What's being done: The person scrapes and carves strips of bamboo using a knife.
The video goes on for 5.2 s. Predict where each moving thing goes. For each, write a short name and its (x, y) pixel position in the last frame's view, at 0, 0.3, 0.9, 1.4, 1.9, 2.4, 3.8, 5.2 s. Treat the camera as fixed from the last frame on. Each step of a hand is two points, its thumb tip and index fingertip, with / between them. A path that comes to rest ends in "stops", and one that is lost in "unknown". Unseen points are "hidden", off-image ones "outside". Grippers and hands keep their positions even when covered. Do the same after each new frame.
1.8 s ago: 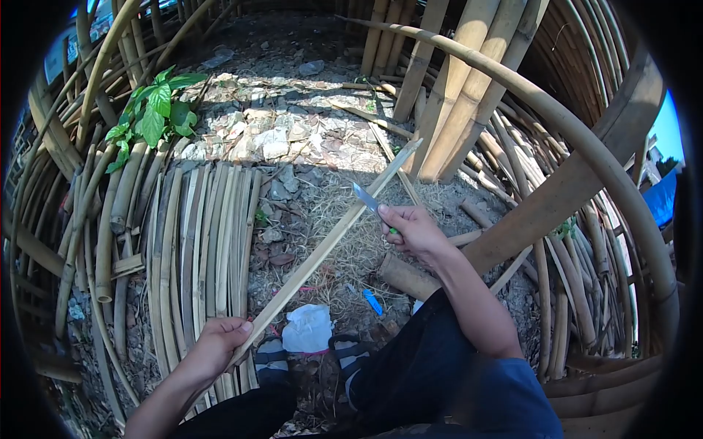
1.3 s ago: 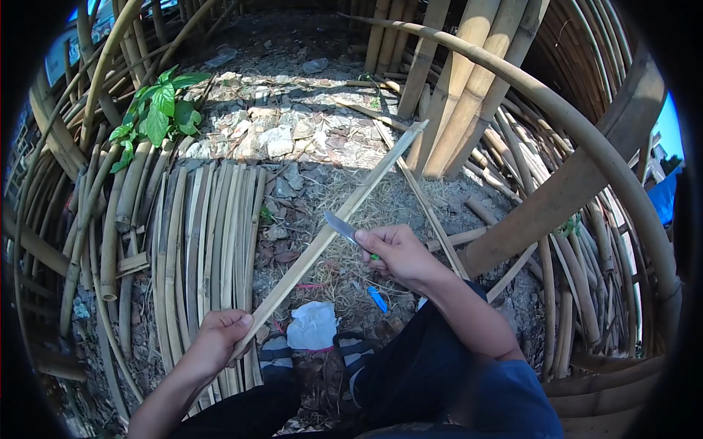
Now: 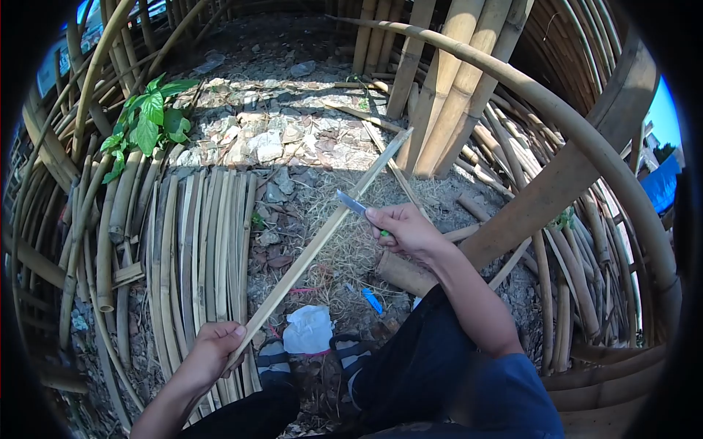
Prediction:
knife with green handle: (368, 216) (388, 185) (398, 178) (387, 181) (384, 198) (383, 206) (305, 294) (326, 271)
left hand: (244, 325)/(252, 346) (245, 327)/(247, 350) (247, 327)/(248, 351) (245, 329)/(250, 350) (249, 330)/(248, 353) (247, 330)/(250, 351) (279, 312)/(262, 309) (283, 326)/(272, 330)
right hand: (368, 208)/(377, 234) (386, 182)/(393, 206) (400, 169)/(406, 193) (387, 173)/(394, 197) (387, 180)/(397, 204) (399, 172)/(406, 193) (304, 295)/(305, 319) (323, 272)/(335, 299)

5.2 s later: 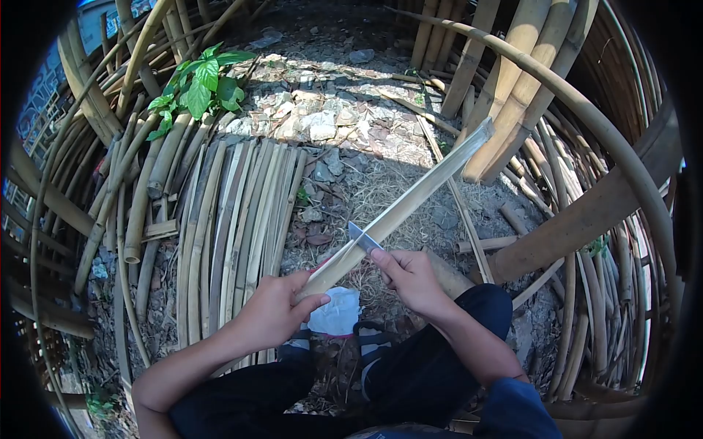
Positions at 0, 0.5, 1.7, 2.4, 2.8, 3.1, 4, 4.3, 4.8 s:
long flat pale bamboo strip: (360, 246) (367, 240) (356, 250) (357, 248) (357, 245) (356, 247) (350, 246) (348, 247) (314, 237)
knife with green handle: (376, 251) (417, 213) (343, 286) (365, 270) (394, 244) (412, 226) (412, 216) (428, 197) (461, 199)
left hand: (325, 299)/(312, 301) (319, 305)/(304, 310) (313, 313)/(300, 315) (309, 314)/(297, 317) (305, 314)/(296, 318) (306, 316)/(291, 321) (304, 311)/(290, 317) (301, 313)/(290, 319) (277, 296)/(269, 302)
right hand: (373, 251)/(379, 281) (420, 209)/(423, 242) (345, 285)/(350, 313) (366, 268)/(370, 297) (394, 238)/(400, 272) (412, 219)/(418, 254) (413, 210)/(418, 239) (435, 192)/(436, 221) (451, 189)/(450, 209)

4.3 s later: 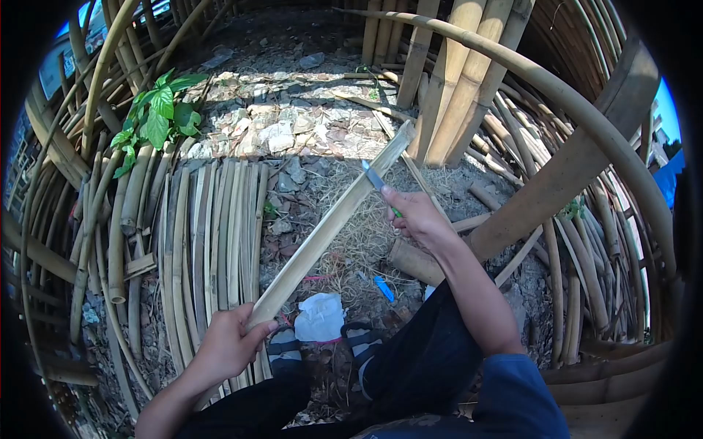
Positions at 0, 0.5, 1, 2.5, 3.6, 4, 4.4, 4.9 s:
long flat pale bamboo strip: (309, 254) (274, 249) (277, 295) (302, 253) (299, 249) (304, 244) stops
knife with green handle: (383, 191) (416, 187) (359, 228) (304, 285) (346, 220) (313, 263) (319, 255) (335, 238)
left hand: (274, 326)/(266, 332) (250, 312)/(245, 319) (245, 278)/(282, 318) (270, 300)/(269, 319) (259, 303)/(256, 323) (263, 303)/(253, 317) (261, 305)/(250, 320) (256, 308)/(246, 322)
right hand: (389, 184)/(395, 213) (405, 179)/(407, 198) (328, 225)/(334, 234) (302, 284)/(319, 308) (348, 218)/(358, 249) (313, 262)/(330, 287) (324, 245)/(338, 273) (339, 229)/(353, 260)

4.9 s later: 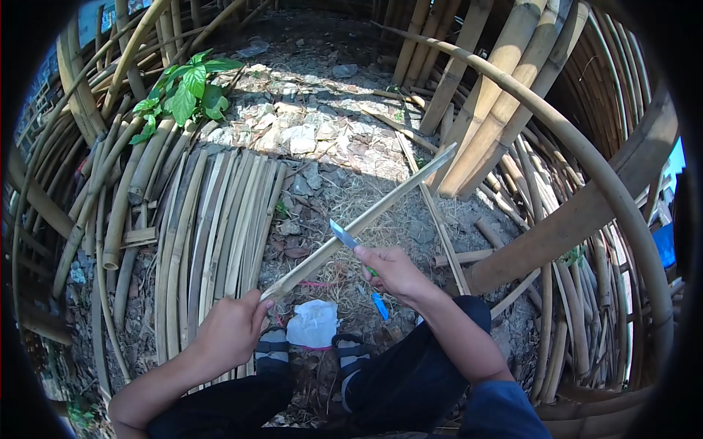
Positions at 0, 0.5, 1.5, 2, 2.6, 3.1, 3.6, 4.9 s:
long flat pale bamboo strip: (330, 248) (330, 237) (332, 236) (333, 238) (338, 238) (335, 240) (332, 240) (325, 232)
knife with green handle: (357, 249) (355, 247) (375, 225) (382, 218) (394, 222) (394, 215) (404, 203) (451, 181)
left hand: (270, 304)/(255, 316) (261, 303)/(249, 307) (261, 305)/(247, 311) (263, 304)/(248, 313) (263, 305)/(249, 316) (264, 308)/(247, 321) (258, 308)/(243, 319) (247, 307)/(233, 319)
right hand: (363, 241)/(370, 273) (357, 243)/(366, 274) (378, 221)/(386, 255) (382, 212)/(388, 241) (392, 217)/(399, 247) (396, 207)/(400, 236) (400, 195)/(411, 224) (449, 176)/(449, 196)

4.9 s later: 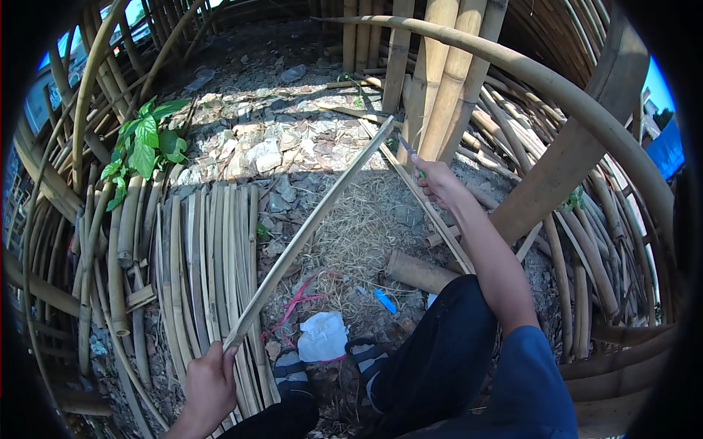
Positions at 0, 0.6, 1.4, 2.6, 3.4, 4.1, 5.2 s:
long flat pale bamboo strip: (288, 257) (285, 242) (287, 255) (291, 255) (290, 264) (263, 255) (281, 261)
knife with green handle: (414, 159) (382, 177) (346, 210) (376, 188) (434, 158) (451, 181) (439, 257)
left hand: (232, 350)/(223, 364) (233, 343)/(226, 349) (228, 349)/(221, 345) (229, 356)/(222, 349) (223, 364)/(218, 358) (227, 325)/(220, 337) (255, 305)/(244, 319)
right hand: (411, 154)/(417, 175) (382, 175)/(393, 191) (345, 215)/(359, 218) (383, 183)/(392, 192) (425, 160)/(430, 176) (455, 167)/(440, 178) (445, 242)/(450, 246)

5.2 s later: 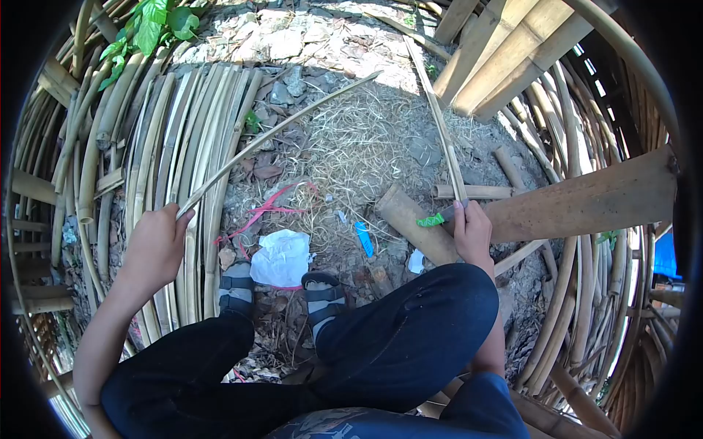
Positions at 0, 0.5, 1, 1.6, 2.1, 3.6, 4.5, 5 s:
long flat pale bamboo strip: (236, 160) (232, 155) (229, 155) (222, 148) (228, 147) (184, 166) hidden outside
knife with green handle: (445, 217) (459, 214) (484, 225) (453, 248) (473, 241) (508, 200) (235, 65) (228, 6)
narrow split bamboo strip: (449, 154) (450, 154) (450, 154) (455, 160) (474, 173) (461, 97) stops
left hand: (186, 213)/(174, 227) (186, 208)/(170, 227) (179, 213)/(166, 231) (163, 214)/(152, 232) (162, 220)/(149, 241) (160, 210)/(160, 232) unknown
right hand: (459, 203)/(463, 210) (482, 210)/(476, 220) (499, 226)/(492, 236) (465, 232)/(464, 243) (494, 229)/(492, 240) (544, 189)/(519, 167) (211, 97)/(235, 84) (175, 31)/(191, 41)

